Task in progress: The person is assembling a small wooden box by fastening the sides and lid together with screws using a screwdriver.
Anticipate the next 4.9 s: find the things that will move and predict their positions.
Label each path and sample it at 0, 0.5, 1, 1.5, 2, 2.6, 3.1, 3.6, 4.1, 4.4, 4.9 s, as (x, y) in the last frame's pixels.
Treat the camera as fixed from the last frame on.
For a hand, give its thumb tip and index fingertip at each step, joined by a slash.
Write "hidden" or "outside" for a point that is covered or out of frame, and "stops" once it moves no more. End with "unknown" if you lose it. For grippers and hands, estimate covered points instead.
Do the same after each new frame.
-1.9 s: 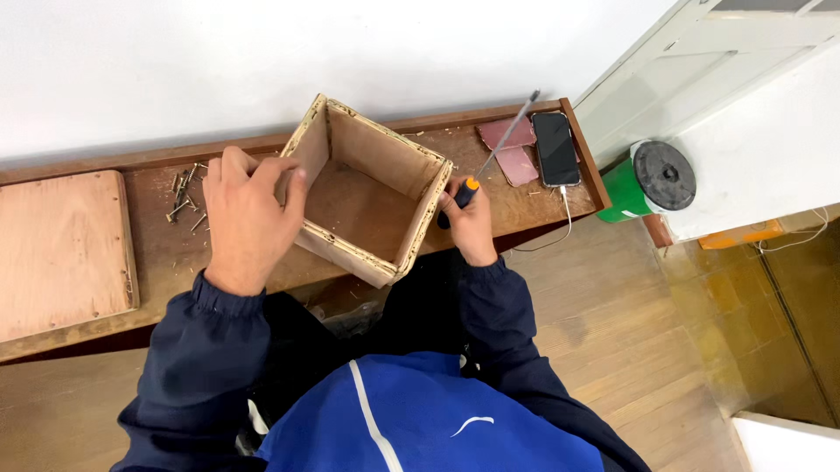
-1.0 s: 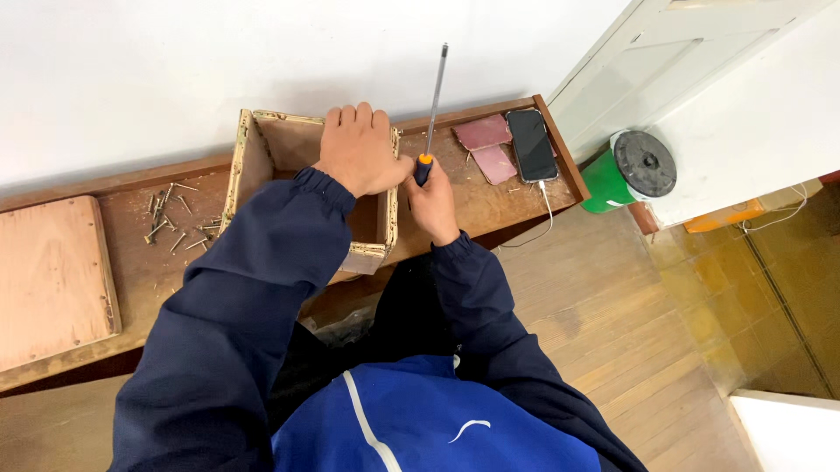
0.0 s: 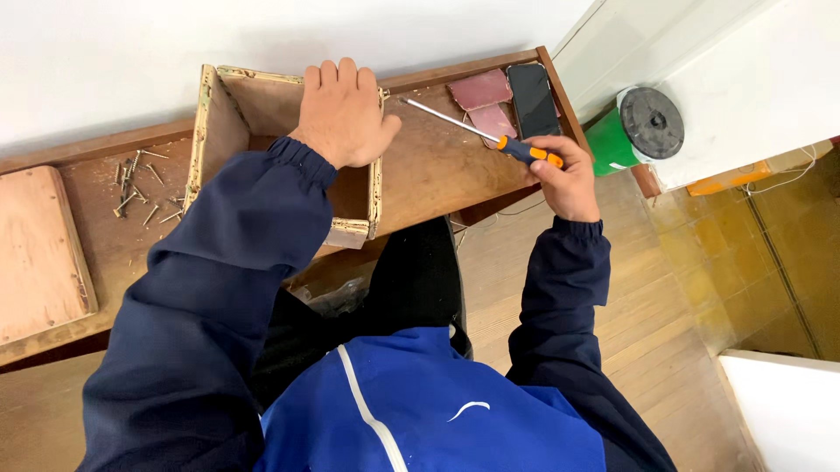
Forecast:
screwdriver with black and orange handle: (483, 134) (489, 95) (485, 88) (483, 67) (482, 81) stops
right hand: (532, 163)/(534, 146) (570, 74)/(567, 84) (563, 72)/(560, 82) (560, 33)/(553, 40) (560, 42)/(547, 69) (564, 44)/(558, 62) (573, 56)/(565, 84) (563, 67)/(553, 54) (573, 52)/(563, 63) (563, 73)/(575, 54) (567, 51)/(556, 69)

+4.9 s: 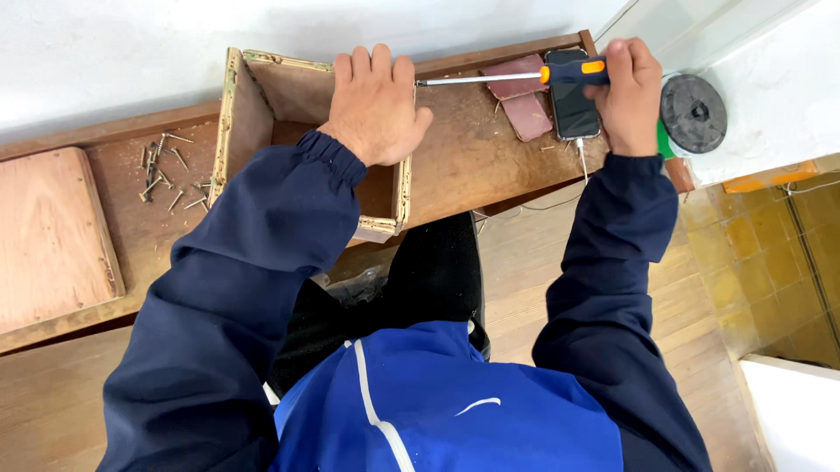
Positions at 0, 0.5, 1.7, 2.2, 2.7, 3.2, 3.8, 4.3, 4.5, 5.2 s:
screwdriver with black and orange handle: (522, 76) (524, 79) (528, 83) (525, 94) (523, 105) (466, 140) (461, 144) stops
left hand: (423, 109)/(397, 82) (421, 113)/(397, 86) (423, 109)/(397, 85) (421, 107)/(396, 84) (423, 107)/(396, 77) (437, 100)/(396, 50) (398, 233)/(366, 213) (408, 209)/(375, 198) (407, 201)/(387, 171) (417, 199)/(418, 179)
right hand: (617, 43)/(603, 62) (644, 51)/(615, 66) (610, 83)/(614, 64) (612, 83)/(609, 102) (602, 100)/(602, 123) (494, 170)/(505, 151) (399, 227)/(422, 176) (403, 213)/(425, 166) (404, 205)/(420, 163) (407, 198)/(414, 168)

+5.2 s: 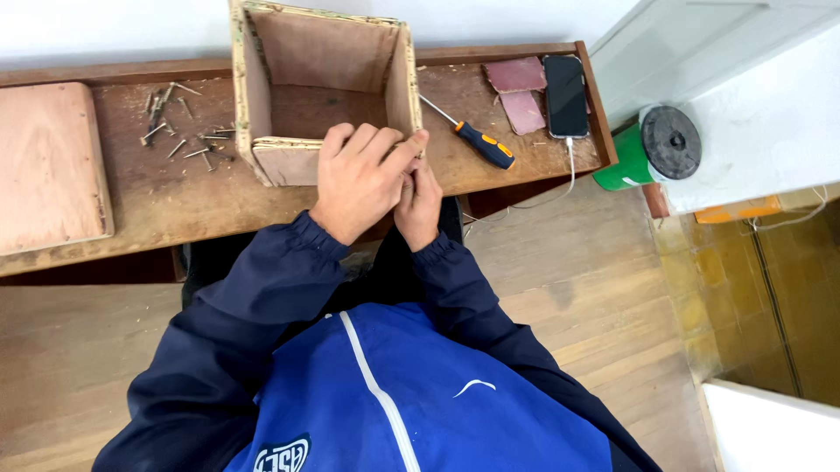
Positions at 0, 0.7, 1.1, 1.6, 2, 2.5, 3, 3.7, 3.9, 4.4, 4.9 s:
right hand: (405, 170)/(413, 142) (269, 221)/(258, 194) (195, 193)/(197, 167) (222, 205)/(216, 196) (382, 236)/(379, 232) (434, 161)/(438, 159) (432, 156)/(432, 157) (427, 148)/(417, 150) (421, 164)/(416, 156) (421, 148)/(417, 179) (417, 157)/(411, 166)

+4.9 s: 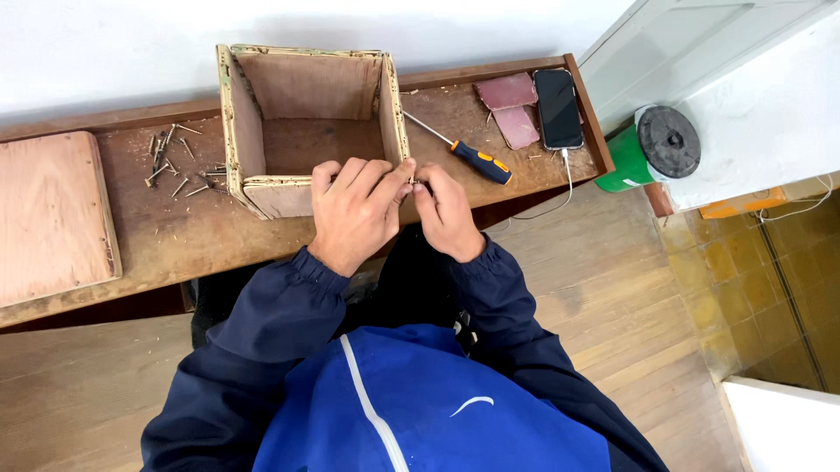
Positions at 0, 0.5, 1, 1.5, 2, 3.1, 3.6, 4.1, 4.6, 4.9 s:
screwdriver with black and orange handle: (455, 147) (455, 147) (455, 147) (468, 142) (506, 193) (504, 192) (503, 193) (506, 193) (512, 188) (505, 190)
right hand: (417, 177)/(412, 187) (421, 177)/(415, 196) (419, 177)/(423, 196) (488, 165)/(497, 147) (539, 204)/(545, 182) (534, 202)/(542, 182) (533, 204)/(542, 183) (538, 202)/(546, 181) (550, 197)/(560, 173) (566, 201)/(573, 178)

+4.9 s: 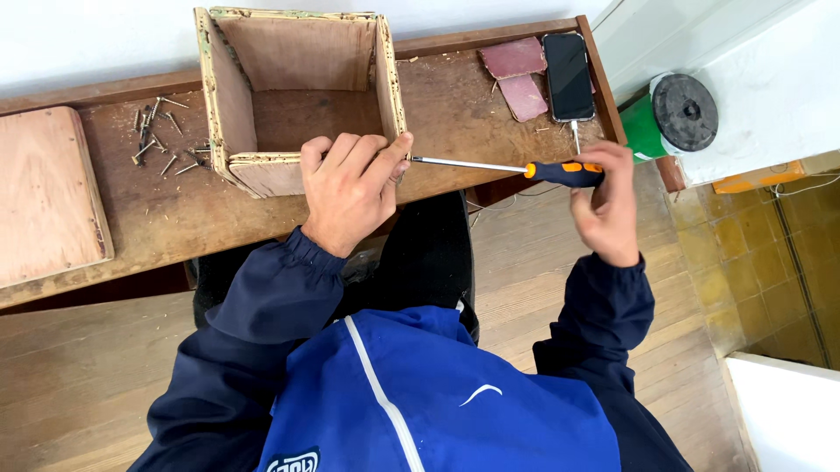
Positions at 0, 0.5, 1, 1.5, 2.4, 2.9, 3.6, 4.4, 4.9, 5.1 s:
wooden box: (303, 102) (301, 101) (302, 103) (302, 101) (309, 98) (306, 98) (298, 95) (335, 129) (309, 97) (312, 105)
screwdriver with black and orange handle: (509, 168) (515, 160) (515, 153) (513, 157) (484, 114) (476, 117) stops
left hand: (409, 159)/(408, 145) (406, 160)/(407, 144) (408, 159)/(409, 142) (410, 161)/(409, 142) (416, 160)/(405, 134) (418, 148)/(405, 130) (413, 133)/(415, 106) (423, 43)/(425, 59) (426, 91)/(407, 110) (421, 174)/(412, 201)
right hand: (574, 179)/(582, 155) (613, 158)/(619, 146) (608, 142)/(597, 132) (601, 141)/(580, 150) (538, 128)/(543, 120) (399, 173)/(417, 124) (381, 157)/(413, 118) (407, 94)/(427, 43) (387, 47)/(388, 10) (382, 50)/(390, 23)

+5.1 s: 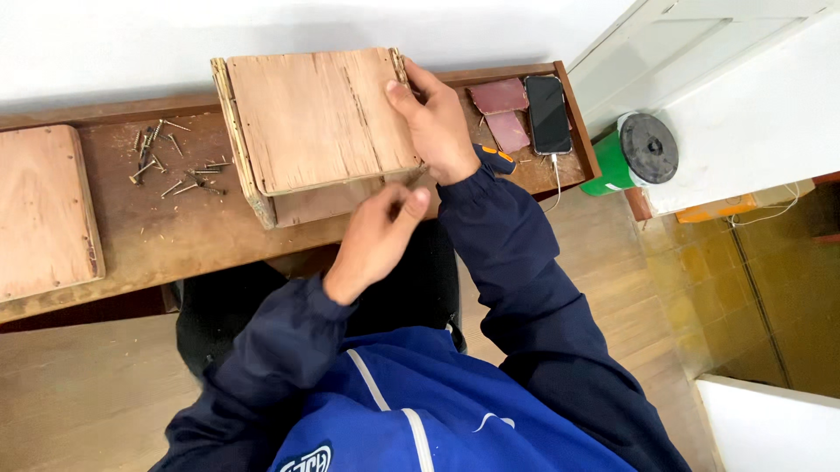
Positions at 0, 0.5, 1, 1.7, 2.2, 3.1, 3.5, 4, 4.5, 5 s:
wooden box: (319, 128) (319, 136) (317, 134) (324, 128) (324, 115) (320, 115) (322, 118) (313, 139) (298, 134) (282, 133)
left hand: (424, 195)/(412, 220) (411, 159)/(396, 133) (418, 164)/(408, 147) (428, 160)/(401, 136) (428, 157)/(386, 125) (420, 154)/(385, 123) (419, 157)/(389, 124) (425, 173)/(401, 152) (410, 176)/(382, 162) (397, 189)/(371, 162)
right hand: (389, 82)/(395, 58) (396, 98)/(396, 79) (441, 114)/(411, 83) (217, 286)/(217, 275) (135, 180)/(151, 180) (134, 167)/(156, 176) (115, 185)/(116, 188) (417, 167)/(420, 167) (419, 185)/(417, 181) (419, 177)/(416, 168)

